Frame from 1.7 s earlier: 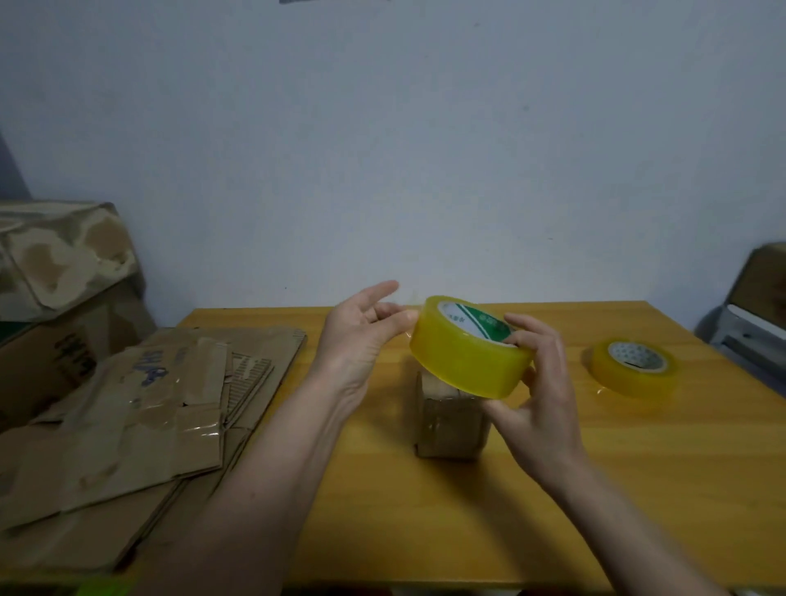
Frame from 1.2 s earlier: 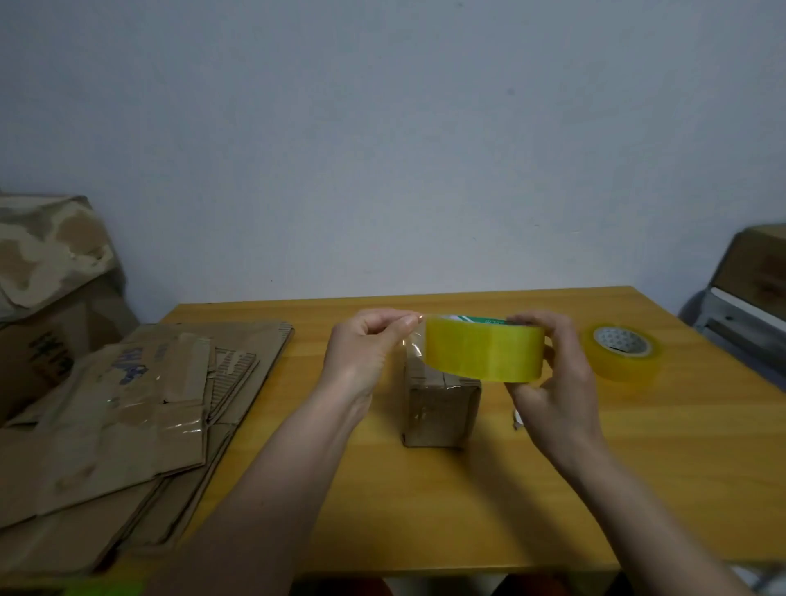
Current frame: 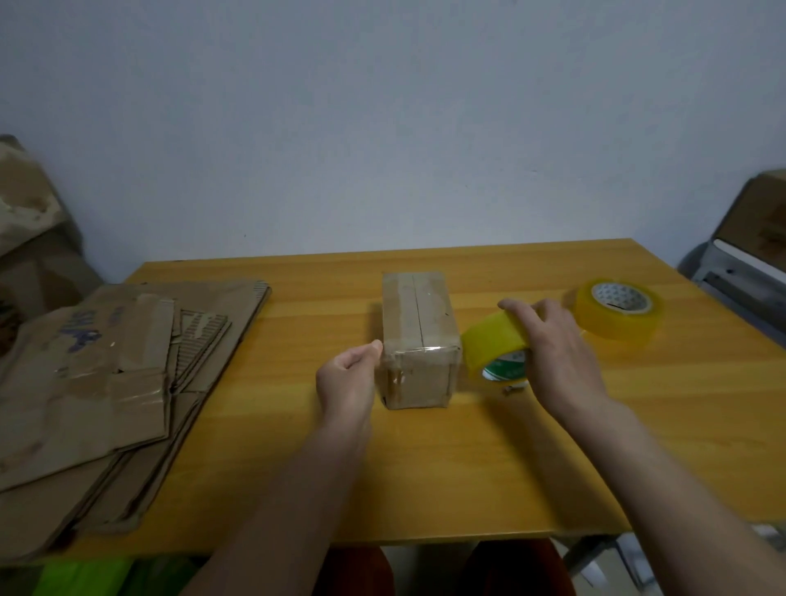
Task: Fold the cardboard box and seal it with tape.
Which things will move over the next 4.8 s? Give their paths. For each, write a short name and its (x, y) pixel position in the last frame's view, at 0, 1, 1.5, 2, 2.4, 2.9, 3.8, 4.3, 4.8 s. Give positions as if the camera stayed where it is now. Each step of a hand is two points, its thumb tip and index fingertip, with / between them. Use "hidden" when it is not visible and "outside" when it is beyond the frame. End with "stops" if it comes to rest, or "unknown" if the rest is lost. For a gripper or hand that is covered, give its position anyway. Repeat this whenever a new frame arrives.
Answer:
small taped cardboard box: (419, 338) (408, 313) (420, 317) (429, 314) (444, 309) stops
yellow tape roll with green core: (497, 347) (419, 377) (429, 419) (414, 398) (414, 398) (416, 413) (415, 411) (416, 414) (419, 419)
small white box cutter: (513, 387) (513, 387) (513, 387) (515, 383) (425, 327) (418, 322) (415, 339) (434, 341) (482, 385)
left hand: (375, 342)/(375, 344) (403, 323)/(382, 304) (411, 339)/(389, 291) (404, 357)/(396, 294) (415, 357)/(386, 269) (408, 362)/(386, 341) (410, 361)/(388, 300) (415, 368)/(376, 304) (417, 356)/(371, 324)
right hand: (528, 357)/(505, 298) (409, 399)/(417, 340) (418, 380)/(423, 396) (510, 385)/(509, 383) (417, 338)/(411, 325) (413, 332)/(405, 321) (416, 342)/(409, 339) (433, 342)/(420, 330) (478, 385)/(473, 359)

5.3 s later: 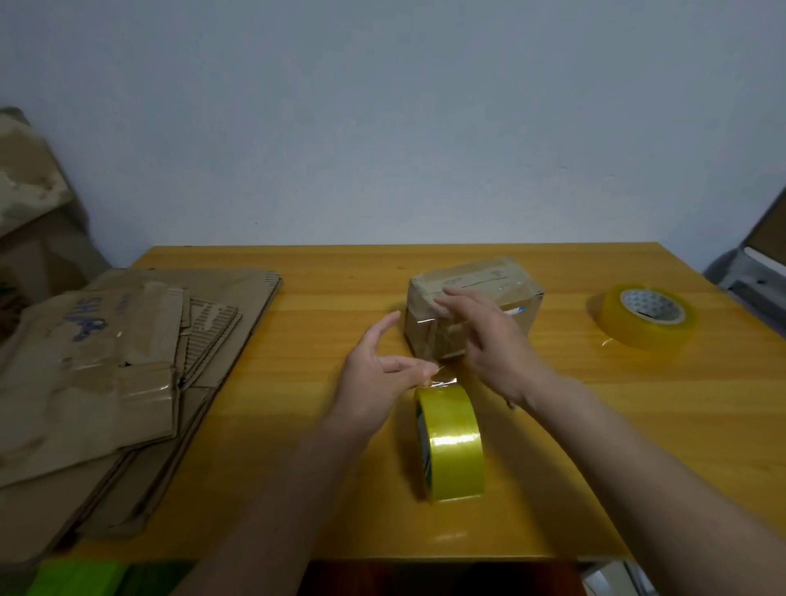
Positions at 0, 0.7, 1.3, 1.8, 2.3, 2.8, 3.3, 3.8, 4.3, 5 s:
small taped cardboard box: (474, 306) (474, 311) (474, 311) (467, 313) (399, 315) (395, 312) (400, 322) (392, 341) (383, 369) (425, 345)
yellow tape roll with green core: (450, 440) (452, 450) (560, 444) (612, 438) stops
left hand: (436, 370)/(402, 315) (437, 371)/(441, 363) (485, 361)/(470, 299) (445, 290)/(437, 286) (415, 310)/(411, 301) (430, 321)/(417, 293) (435, 343)/(408, 306) (422, 338)/(367, 306) (380, 342)/(393, 312) (439, 386)/(466, 325)
right hand: (469, 330)/(438, 297) (443, 373)/(445, 379) (530, 433)/(530, 342) (521, 356)/(528, 320) (434, 243)/(427, 268) (480, 277)/(451, 304) (482, 300)/(461, 334) (430, 335)/(415, 358) (436, 326)/(437, 348) (513, 369)/(508, 360)

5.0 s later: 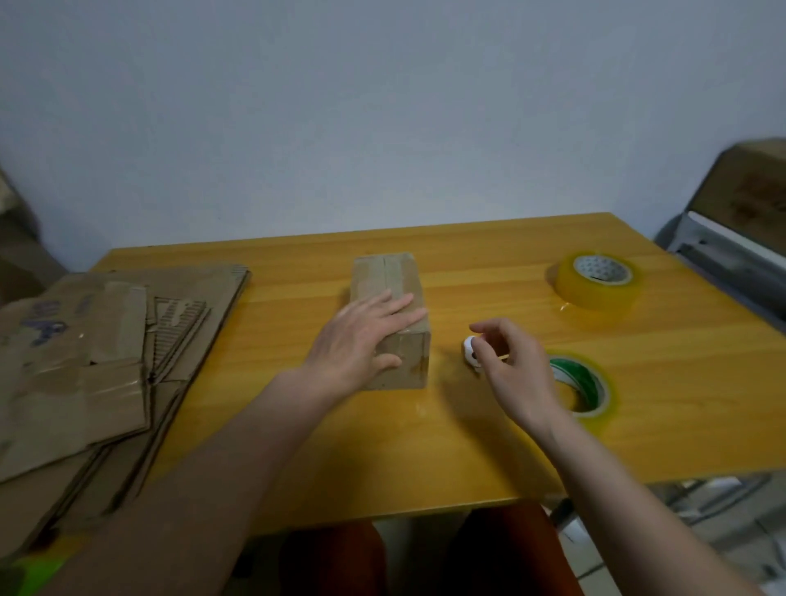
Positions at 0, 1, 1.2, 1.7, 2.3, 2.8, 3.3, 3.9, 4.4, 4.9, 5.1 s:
small taped cardboard box: (389, 320) (387, 317) (387, 317) (387, 317) (387, 317) (387, 317) (381, 303) (418, 312) (439, 311) (462, 300) (458, 301)
yellow tape roll with green core: (575, 391) (523, 387) (510, 386) (509, 358) (484, 311) (473, 331) (408, 372) (379, 378) (379, 370) (396, 361) (398, 357)
small white box cutter: (472, 351) (472, 351) (472, 351) (472, 351) (472, 351) (472, 351) (472, 351) (491, 375) (496, 374) (393, 268) (391, 262)
left hand: (406, 358)/(427, 298) (464, 372)/(480, 363) (462, 359)/(464, 360) (383, 337)/(393, 347) (323, 321)/(333, 341) (345, 333)/(360, 384) (375, 308)/(343, 319) (391, 322)/(361, 272) (403, 314)/(385, 265) (412, 327)/(395, 330) (406, 325)/(394, 334)
right hand: (472, 335)/(468, 328) (519, 428)/(513, 394) (509, 424)/(506, 394) (517, 356)/(527, 325) (518, 318)/(516, 289) (505, 340)/(507, 316) (404, 405)/(424, 370) (487, 357)/(482, 349) (490, 375)/(491, 369) (397, 261)/(401, 274) (395, 256)/(398, 268)

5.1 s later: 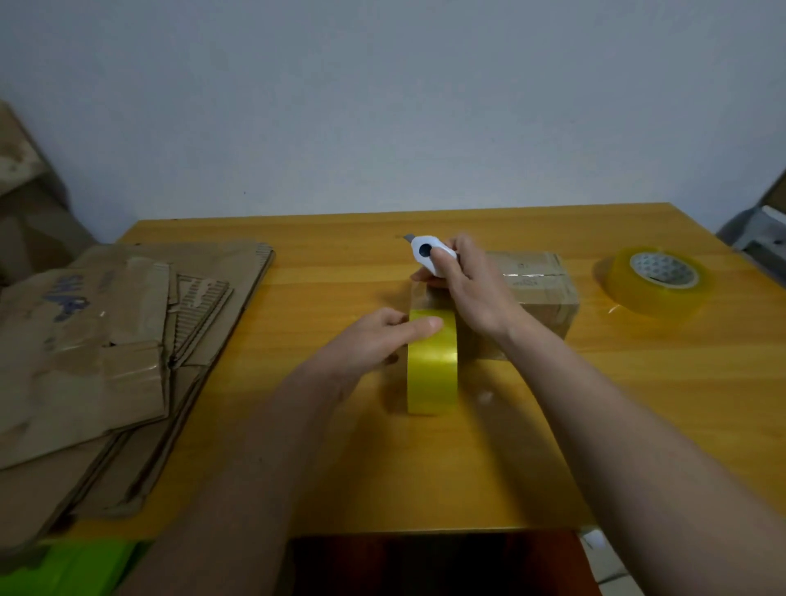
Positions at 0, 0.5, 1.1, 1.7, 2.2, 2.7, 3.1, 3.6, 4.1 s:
small taped cardboard box: (506, 302) (506, 302) (493, 291) stops
yellow tape roll with green core: (432, 360) (438, 383) (439, 389) (439, 385) (439, 387) (441, 394) (444, 397) (447, 398) (572, 401)
small white box cutter: (431, 253) (436, 248) (465, 304) (498, 315) (521, 374) stops
left hand: (444, 325)/(427, 331) (443, 326)/(421, 306) (439, 331)/(425, 280) (430, 328)/(416, 275) (441, 328)/(421, 275) (432, 336)/(403, 312) (427, 337)/(428, 316) (428, 331)/(434, 323) (464, 256)/(463, 247)
right hand: (434, 245)/(436, 259) (436, 244)/(444, 256) (462, 307)/(464, 299) (501, 322)/(504, 316) (472, 291)/(467, 284) (445, 271)/(434, 256) (434, 324)/(434, 336) (411, 369)/(470, 304) (555, 427)/(560, 331)

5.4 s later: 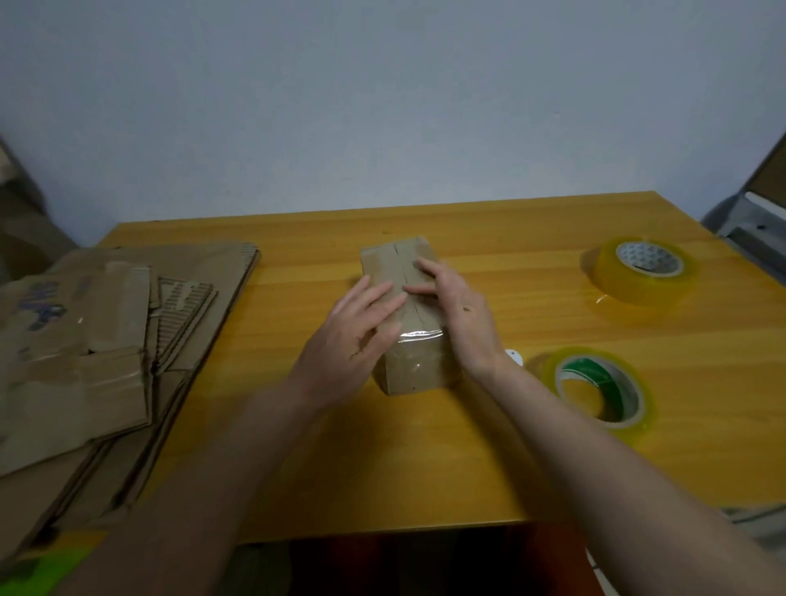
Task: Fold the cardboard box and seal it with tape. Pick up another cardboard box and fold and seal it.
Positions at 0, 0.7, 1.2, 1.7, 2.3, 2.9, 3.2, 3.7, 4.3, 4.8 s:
small taped cardboard box: (410, 316) (407, 314) (396, 315) (357, 324) (361, 322) (368, 325) (432, 295) (732, 130) (686, 176) (674, 178)
left hand: (400, 319)/(404, 289) (427, 387)/(397, 294) (427, 326)/(383, 292) (326, 325)/(333, 291) (333, 303)/(336, 288) (338, 312)/(326, 297) (405, 314)/(404, 257) (696, 130)/(709, 137) (687, 171)/(686, 184) (559, 243)/(534, 235)
right hand: (433, 275)/(404, 280) (403, 352)/(416, 287) (417, 360)/(426, 294) (403, 326)/(410, 313) (349, 307)/(399, 271) (395, 310)/(394, 270) (463, 274)/(440, 260) outside/(782, 110) (714, 207)/(732, 188) (649, 236)/(630, 224)

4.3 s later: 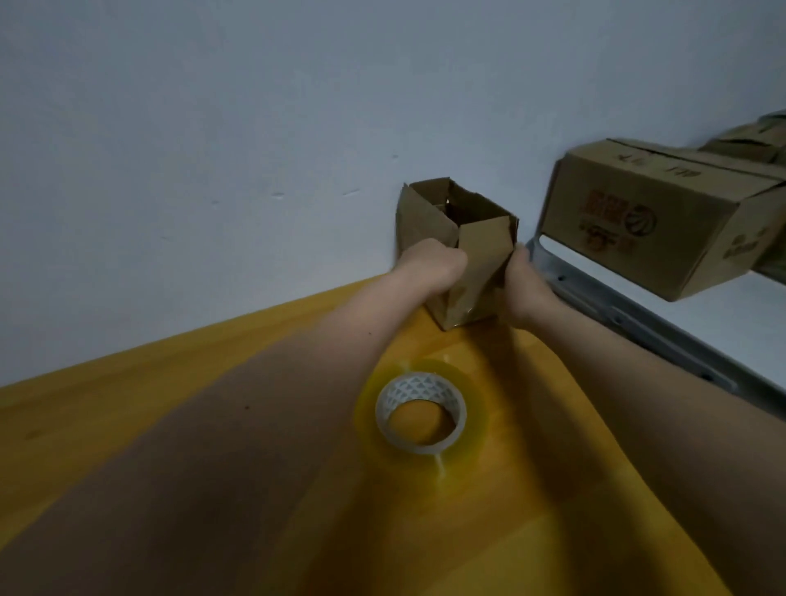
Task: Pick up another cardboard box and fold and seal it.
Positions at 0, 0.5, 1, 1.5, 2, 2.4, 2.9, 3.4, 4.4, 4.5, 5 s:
left hand: (450, 252)/(451, 272) (270, 431)/(248, 407) unknown
right hand: (497, 287)/(511, 257) (397, 393)/(375, 370) unknown

